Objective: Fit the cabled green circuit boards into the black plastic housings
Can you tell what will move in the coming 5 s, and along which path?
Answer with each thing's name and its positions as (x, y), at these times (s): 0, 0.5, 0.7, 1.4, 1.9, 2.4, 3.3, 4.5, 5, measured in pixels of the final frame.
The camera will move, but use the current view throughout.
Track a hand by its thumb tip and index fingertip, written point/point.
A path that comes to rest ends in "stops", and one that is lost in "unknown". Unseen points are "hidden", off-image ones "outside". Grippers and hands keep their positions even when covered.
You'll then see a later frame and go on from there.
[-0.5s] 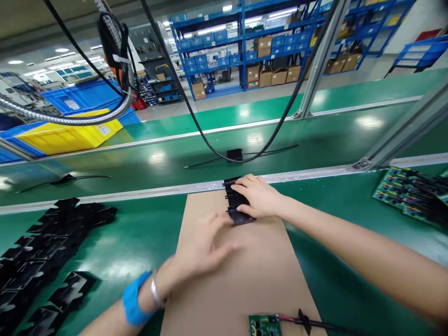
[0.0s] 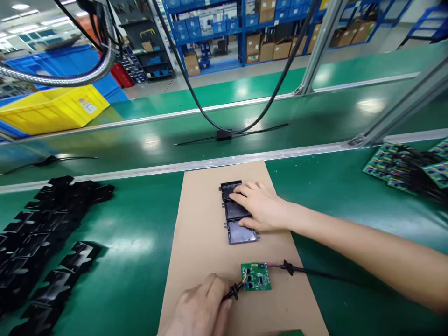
cabled green circuit board: (255, 276) (242, 260) stops
cabled green circuit board: (291, 333) (289, 309) (267, 258) (242, 226) (245, 255) (243, 237) (241, 238) stops
left hand: (222, 297)/(228, 298) outside/(268, 296) (247, 304)/(253, 295) (241, 229)/(237, 233) (236, 261)/(240, 256) (226, 247)/(230, 237) (231, 244)/(235, 221) (217, 239)/(222, 233) (220, 233)/(229, 237)
right hand: (243, 221)/(234, 196) (305, 315)/(290, 316) (277, 256)/(282, 267) (258, 226)/(249, 225) (265, 253)/(255, 255) (254, 228)/(253, 235) (249, 237)/(241, 233) (252, 231)/(245, 236) (250, 231)/(243, 236)

